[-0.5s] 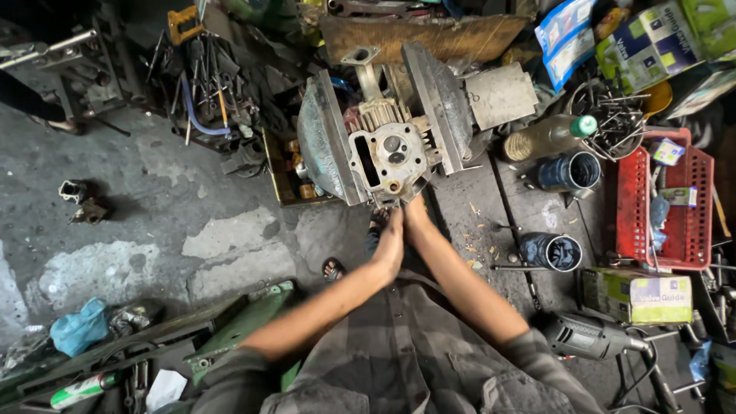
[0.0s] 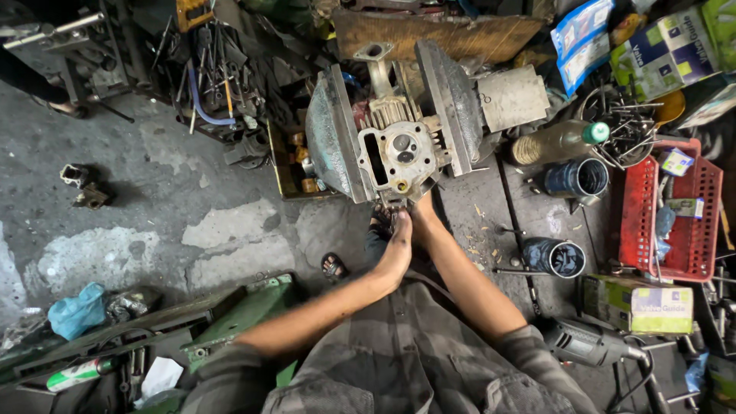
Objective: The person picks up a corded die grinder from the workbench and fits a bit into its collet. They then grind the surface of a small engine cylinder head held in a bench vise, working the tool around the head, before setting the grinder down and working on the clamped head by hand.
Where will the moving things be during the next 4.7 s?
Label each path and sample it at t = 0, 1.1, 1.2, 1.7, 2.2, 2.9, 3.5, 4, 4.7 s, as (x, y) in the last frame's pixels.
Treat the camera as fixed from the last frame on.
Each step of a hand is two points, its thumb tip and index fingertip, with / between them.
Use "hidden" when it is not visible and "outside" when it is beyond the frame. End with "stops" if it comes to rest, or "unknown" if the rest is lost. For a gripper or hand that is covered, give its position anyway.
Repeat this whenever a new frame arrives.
left hand: (400, 204)/(405, 200) (409, 185)/(423, 198) (403, 194)/(412, 197) (400, 204)/(407, 202) (395, 203)/(400, 197) (397, 191)/(408, 192) (397, 205)/(402, 196) (399, 193)/(409, 193) (334, 229)/(347, 219)
right hand: (407, 173)/(393, 172) (416, 188)/(400, 188) (414, 181)/(395, 182) (410, 175)/(393, 175) (411, 172)/(400, 169) (412, 187)/(395, 186) (412, 166)/(396, 165) (419, 170)/(403, 163) (394, 223)/(403, 202)

